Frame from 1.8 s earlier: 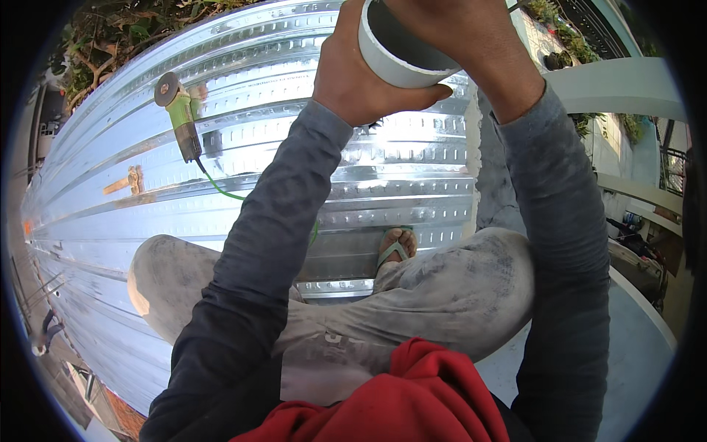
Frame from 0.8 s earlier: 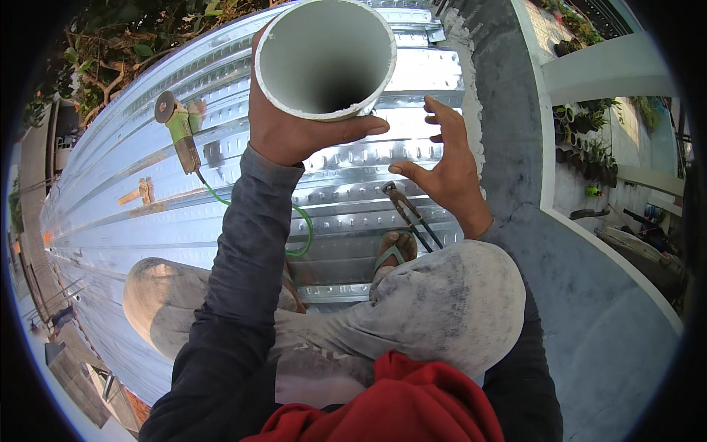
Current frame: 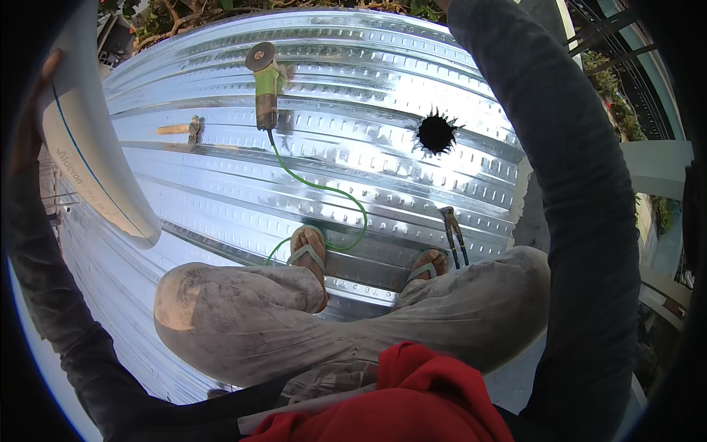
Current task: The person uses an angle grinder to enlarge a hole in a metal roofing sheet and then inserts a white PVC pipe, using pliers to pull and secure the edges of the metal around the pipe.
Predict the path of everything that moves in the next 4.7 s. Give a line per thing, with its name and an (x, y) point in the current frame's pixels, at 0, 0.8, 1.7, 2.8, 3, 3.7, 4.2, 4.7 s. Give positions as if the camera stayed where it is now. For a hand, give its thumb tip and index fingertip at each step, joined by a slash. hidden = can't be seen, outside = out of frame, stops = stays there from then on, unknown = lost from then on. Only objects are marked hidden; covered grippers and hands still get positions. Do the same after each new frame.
white PVC pipe: (91, 149) (254, 241) hidden hidden (213, 279) stops
green angle grinder: (265, 86) (276, 86) (480, 185) (468, 179) (455, 171) (454, 165) stops
right hand: (283, 17)/(298, 20) (260, 121)/(279, 117) (483, 178)/(476, 176) (464, 178)/(468, 183) (451, 168)/(462, 178) (452, 163)/(466, 181) (447, 162)/(460, 181) (445, 160)/(458, 178)

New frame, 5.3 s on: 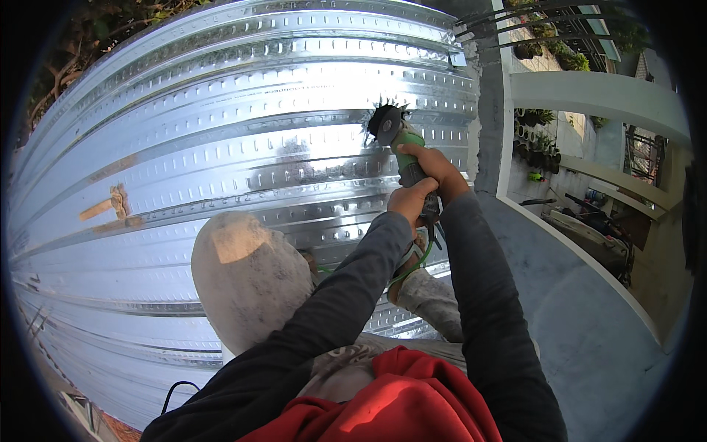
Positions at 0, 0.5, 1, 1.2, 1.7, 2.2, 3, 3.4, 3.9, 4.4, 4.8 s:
green angle grinder: (409, 159) (405, 156) (397, 154) (396, 154) (393, 154) (394, 156) (466, 161) (450, 163) (403, 159) (246, 183) (193, 175)
metal pincer pliers: (437, 236) (437, 236) (437, 236) (437, 236) (437, 236) (437, 236) (437, 236) (437, 236) (437, 236) (431, 222) (426, 210)
left hand: (434, 181)/(434, 187) (430, 174)/(429, 180) (422, 169)/(422, 175) (421, 170)/(421, 177) (416, 169)/(418, 176) (415, 170)/(418, 175) (464, 215)/(446, 205) (461, 209)/(449, 198) (400, 228)/(379, 207) (293, 191)/(271, 198) (217, 156)/(224, 174)
right hand: (401, 148)/(404, 159) (398, 141)/(400, 153) (392, 140)/(393, 152) (391, 141)/(393, 153) (388, 139)/(390, 152) (384, 141)/(388, 152) (458, 158)/(446, 161) (438, 165)/(432, 161) (391, 147)/(378, 145) (320, 175)/(308, 151) (424, 230)/(430, 198)

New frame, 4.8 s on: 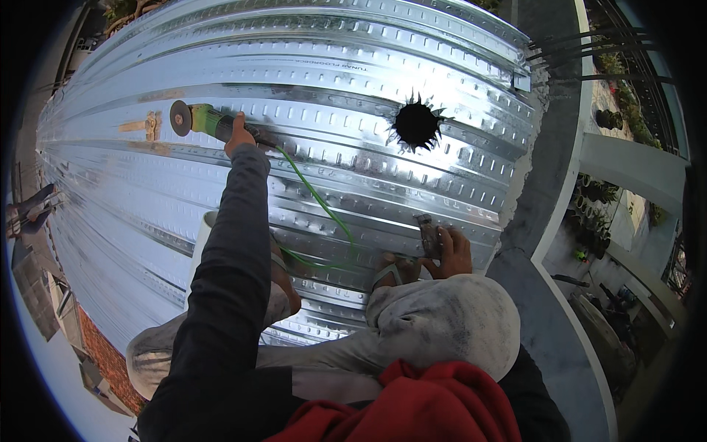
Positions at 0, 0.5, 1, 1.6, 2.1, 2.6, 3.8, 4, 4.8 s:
metal pincer pliers: (431, 239) (436, 223) (419, 199) (419, 195) (412, 201) (416, 201) (399, 196) (399, 199) (394, 181)
left hand: (241, 113)/(247, 133) (235, 112)/(244, 131) (244, 107)/(235, 148) (377, 157)/(373, 172) (414, 179)/(419, 190) (409, 181)/(423, 197) (417, 189)/(403, 192) (417, 191)/(402, 193) (396, 169)/(408, 187)
right hand: (426, 261)/(445, 229) (431, 226)/(428, 219) (418, 194)/(414, 195) (412, 190)/(411, 200) (407, 198)/(401, 199) (413, 200)/(405, 205) (391, 193)/(385, 204) (389, 199)/(383, 209) (401, 168)/(399, 181)

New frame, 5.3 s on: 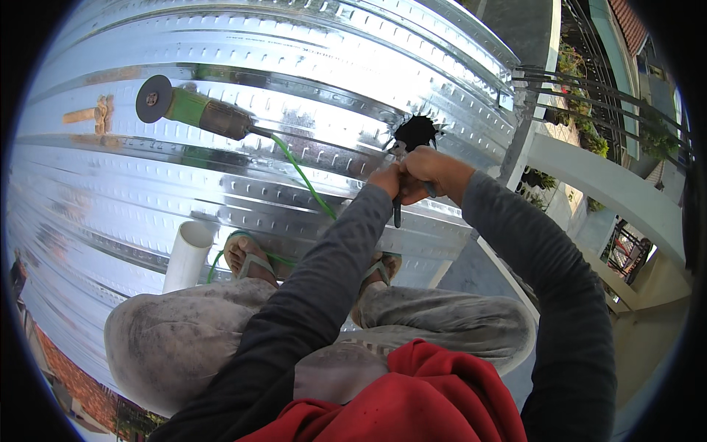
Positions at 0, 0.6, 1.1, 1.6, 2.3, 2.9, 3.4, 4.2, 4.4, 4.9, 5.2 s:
metal pincer pliers: (402, 179) (395, 178) (388, 187) (390, 191) (354, 165) (385, 181) (385, 181) (391, 184) (386, 180) (397, 183) (398, 183)
left hand: (398, 167)/(397, 172) (392, 160)/(399, 171) (397, 164)/(397, 178) (386, 166)/(392, 175) (373, 158)/(361, 167) (383, 168)/(387, 172) (376, 161)/(387, 170) (388, 159)/(382, 177) (382, 158)/(384, 174) (393, 156)/(398, 173) (401, 157)/(401, 176)
right hand: (398, 172)/(399, 180) (383, 170)/(382, 178) (383, 179)/(378, 183) (384, 171)/(385, 185) (350, 153)/(341, 151) (386, 173)/(378, 178) (383, 163)/(372, 178) (382, 165)/(372, 182) (382, 167)/(374, 181) (393, 170)/(388, 191) (396, 169)/(394, 187)

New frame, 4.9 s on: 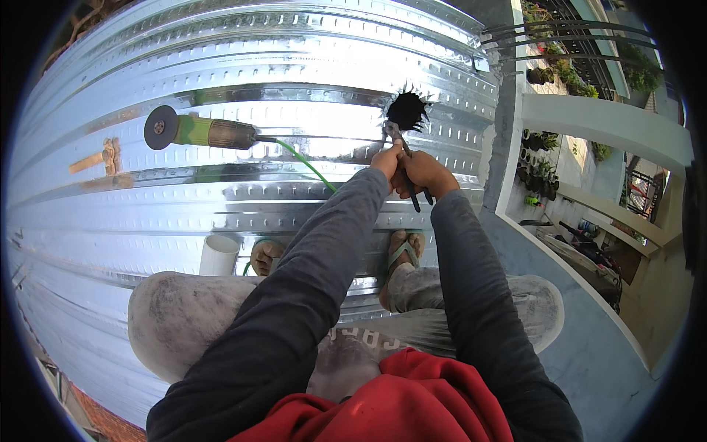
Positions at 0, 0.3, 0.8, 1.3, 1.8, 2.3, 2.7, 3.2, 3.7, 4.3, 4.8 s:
white PVC pipe: (218, 257) (218, 257) (218, 257) (218, 257) (218, 257) (218, 257) (218, 257) (218, 257) (218, 257) (220, 297) (499, 180)
metal pincer pliers: (405, 164) (406, 163) (406, 166) (386, 167) (379, 171) (378, 162) (368, 160) (367, 163) (434, 181) (423, 204) (468, 223)
left hand: (397, 140)/(404, 155) (404, 138)/(408, 156) (411, 144)/(408, 158) (396, 152)/(383, 165) (378, 145)/(378, 160) (382, 144)/(382, 152) (380, 142)/(366, 157) (385, 148)/(377, 164) (391, 123)/(368, 131) (231, 292)/(198, 254) (469, 200)/(511, 119)
right hand: (399, 151)/(399, 173) (401, 150)/(403, 168) (398, 163)/(398, 173) (379, 168)/(377, 174) (381, 163)/(368, 168) (381, 144)/(371, 152) (371, 143)/(359, 149) (366, 153)/(354, 157) (430, 184)/(426, 191) (429, 221)/(438, 191) (508, 249)/(544, 115)

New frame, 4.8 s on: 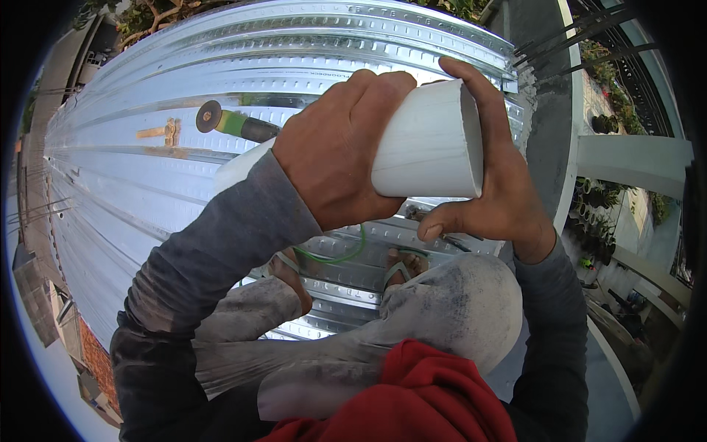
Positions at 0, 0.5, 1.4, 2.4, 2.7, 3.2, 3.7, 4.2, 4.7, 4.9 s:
white PVC pipe: (381, 144) (511, 179) (456, 198) (451, 75) (452, 76) (492, 85) (498, 71) (463, 70) (453, 69) (455, 69)
metal pincer pliers: (425, 218) (425, 218) (425, 218) (432, 225) (428, 219) (480, 134) (433, 159) (447, 186) (432, 163) (440, 162)
left hand: (398, 186)/(414, 86) (408, 138)/(455, 148) (403, 132)/(437, 136) (482, 92)/(424, 5) (457, 98)/(421, 32) (468, 107)/(402, 23) (473, 85)/(399, 3) (445, 90)/(423, 53) (447, 99)/(414, 41) (447, 96)/(413, 40)
right hand: (418, 237)/(447, 70) (579, 273)/(651, 204) (471, 293)/(535, 236) (447, 247)/(462, 217) (449, 249)/(459, 233) (477, 157)/(472, 157) (449, 177)/(446, 181) (453, 193)/(447, 205) (448, 179)/(446, 192) (448, 174)/(441, 185)

